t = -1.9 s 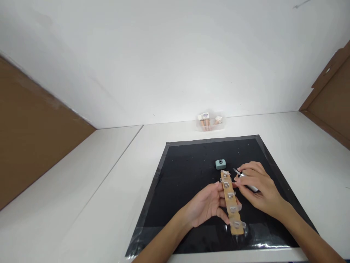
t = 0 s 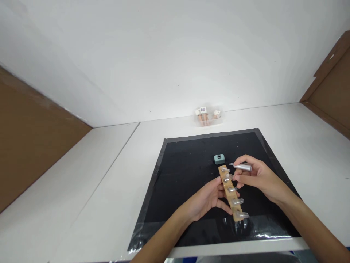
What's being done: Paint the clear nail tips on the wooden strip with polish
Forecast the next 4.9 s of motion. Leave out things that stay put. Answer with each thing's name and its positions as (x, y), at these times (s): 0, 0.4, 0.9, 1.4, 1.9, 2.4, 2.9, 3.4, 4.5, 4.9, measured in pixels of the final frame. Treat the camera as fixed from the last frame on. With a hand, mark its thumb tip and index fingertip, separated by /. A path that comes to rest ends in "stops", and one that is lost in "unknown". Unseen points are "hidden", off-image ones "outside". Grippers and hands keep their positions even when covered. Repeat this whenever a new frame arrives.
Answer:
wooden strip with clear nail tips: (231, 194) (231, 193) (232, 196) (232, 198) (232, 197) (229, 191) (229, 192) (224, 183) (230, 184) (232, 185)
silver-capped nail polish brush: (242, 167) (241, 170) (240, 167) (239, 167) (240, 167) (253, 155) (260, 158) (263, 157) (254, 172) (252, 167)
left hand: (221, 175)/(238, 183) (223, 175)/(239, 183) (226, 176)/(240, 183) (225, 175)/(240, 187) (225, 175)/(239, 186) (221, 183)/(233, 178) (226, 187)/(234, 177) (222, 185)/(224, 174) (232, 189)/(229, 180) (234, 192)/(231, 182)
right hand: (234, 176)/(236, 167) (235, 181)/(235, 172) (235, 179)/(234, 169) (231, 176)/(232, 169) (232, 173)/(233, 169) (247, 157)/(244, 154) (260, 157)/(251, 157) (267, 153)/(254, 156) (251, 173)/(248, 175) (244, 167)/(246, 171)

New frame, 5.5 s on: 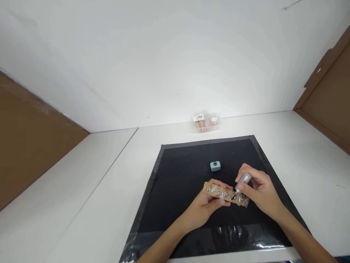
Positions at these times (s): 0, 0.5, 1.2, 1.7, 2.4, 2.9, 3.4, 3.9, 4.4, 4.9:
wooden strip with clear nail tips: (225, 194) (227, 196) (234, 211) (234, 213) (232, 215) (233, 214) (232, 215) (233, 215) (232, 216) (231, 218)
silver-capped nail polish brush: (243, 183) (244, 175) (242, 184) (241, 185) (246, 183) (243, 186) (246, 184) (243, 189) (244, 189) (246, 187)
left hand: (228, 201)/(227, 191) (228, 202)/(226, 192) (231, 215)/(236, 205) (230, 217)/(235, 205) (229, 218)/(235, 206) (229, 218)/(235, 207) (227, 219)/(233, 207) (229, 218)/(237, 207) (226, 218)/(233, 207) (223, 219)/(233, 210)
right hand: (234, 180)/(238, 185) (236, 174)/(239, 179) (242, 187)/(234, 185) (240, 186)/(234, 187) (244, 183)/(239, 186) (241, 187)/(236, 191) (244, 185)/(238, 187) (240, 192)/(235, 194) (241, 189)/(236, 194) (243, 189)/(239, 193)

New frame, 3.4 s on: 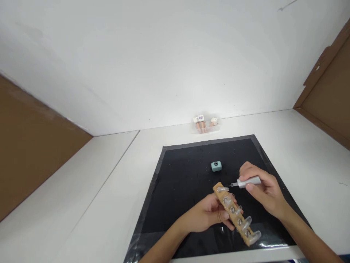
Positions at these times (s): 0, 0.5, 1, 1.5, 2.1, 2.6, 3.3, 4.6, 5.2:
wooden strip with clear nail tips: (234, 213) (236, 213) (234, 215) (233, 216) (233, 214) (235, 216) (237, 219) (236, 216) (228, 200)
silver-capped nail polish brush: (247, 182) (245, 187) (246, 187) (247, 185) (249, 181) (247, 182) (241, 184) (245, 189) (254, 167)
left hand: (230, 217)/(235, 205) (231, 216)/(239, 205) (229, 216)/(236, 206) (226, 217)/(235, 208) (228, 217)/(235, 206) (230, 220)/(237, 209) (233, 223)/(239, 215) (230, 218)/(241, 217) (226, 205)/(227, 191)
right hand: (246, 183)/(240, 185) (241, 190)/(236, 192) (242, 188)/(238, 192) (245, 187)/(240, 191) (248, 183)/(241, 184) (245, 183)/(239, 184) (245, 185)/(235, 186) (244, 190)/(237, 191) (254, 162)/(250, 165)

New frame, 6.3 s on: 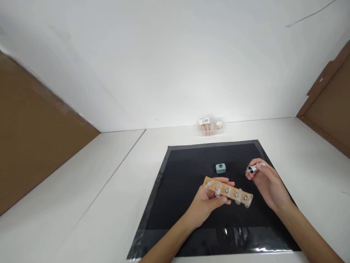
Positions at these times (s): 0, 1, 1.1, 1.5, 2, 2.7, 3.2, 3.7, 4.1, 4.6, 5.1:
wooden strip with clear nail tips: (227, 192) (223, 192) (223, 191) (219, 187) (219, 192) (219, 192) (216, 186) (221, 186) (221, 188) stops
silver-capped nail polish brush: (254, 168) (253, 168) (255, 167) (249, 164) (227, 157) (229, 156) (252, 167) (244, 179) (247, 173) (247, 169) (245, 174)
left hand: (230, 199)/(228, 182) (231, 204)/(225, 179) (230, 202)/(224, 179) (224, 193)/(222, 178) (225, 200)/(224, 183) (226, 201)/(224, 183) (224, 194)/(221, 177) (228, 196)/(225, 177) (229, 198)/(225, 178) (230, 198)/(226, 179) (231, 200)/(227, 180)
right hand: (255, 162)/(252, 166) (253, 162)/(251, 166) (253, 164)/(251, 166) (246, 160)/(244, 162) (223, 158)/(223, 161) (226, 155)/(226, 158) (251, 165)/(247, 167) (243, 178)/(241, 184) (245, 171)/(244, 176) (242, 167)/(243, 172) (239, 172)/(241, 178)

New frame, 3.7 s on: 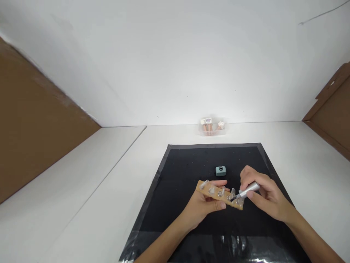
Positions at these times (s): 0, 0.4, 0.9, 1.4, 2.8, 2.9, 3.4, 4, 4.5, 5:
silver-capped nail polish brush: (247, 191) (250, 183) (250, 178) (248, 184) (255, 167) (253, 165) (240, 175) (240, 174) (236, 178) (237, 177)
left hand: (228, 207)/(225, 184) (229, 209)/(226, 185) (230, 209)/(227, 186) (231, 211)/(228, 188) (227, 207)/(225, 184) (226, 205)/(222, 181) (228, 202)/(225, 180) (233, 207)/(230, 185) (240, 210)/(242, 190) (234, 203)/(235, 199)
right hand: (246, 189)/(244, 195) (249, 181)/(247, 186) (245, 176)/(245, 181) (242, 181)/(243, 188) (255, 162)/(251, 165) (252, 161)/(248, 164) (241, 170)/(237, 172) (240, 172)/(237, 171) (235, 176)/(232, 176) (235, 174)/(233, 175)

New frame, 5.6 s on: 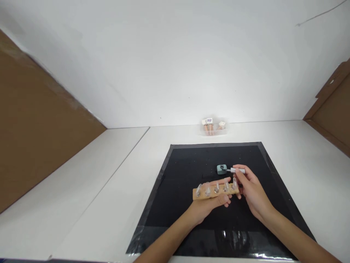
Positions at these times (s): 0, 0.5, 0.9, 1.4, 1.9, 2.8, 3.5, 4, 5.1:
wooden strip with clear nail tips: (216, 191) (217, 194) (219, 198) (219, 198) (219, 199) (220, 199) (219, 197) (215, 190) (212, 189)
silver-capped nail polish brush: (236, 170) (255, 178) (250, 183) (249, 183) (248, 183) (254, 177) (252, 183) (248, 174) (251, 174)
left hand: (232, 196)/(233, 179) (232, 204)/(232, 183) (234, 211)/(235, 186) (234, 212)/(235, 186) (234, 213)/(236, 186) (235, 213)/(236, 188) (236, 210)/(237, 187) (228, 197)/(231, 181) (225, 194)/(229, 179)
right hand: (235, 167)/(233, 168) (253, 168)/(251, 179) (243, 173)/(253, 188) (243, 173)/(253, 187) (243, 171)/(251, 185) (246, 169)/(258, 186) (248, 171)/(253, 186) (249, 172)/(244, 173) (251, 172)/(248, 173)

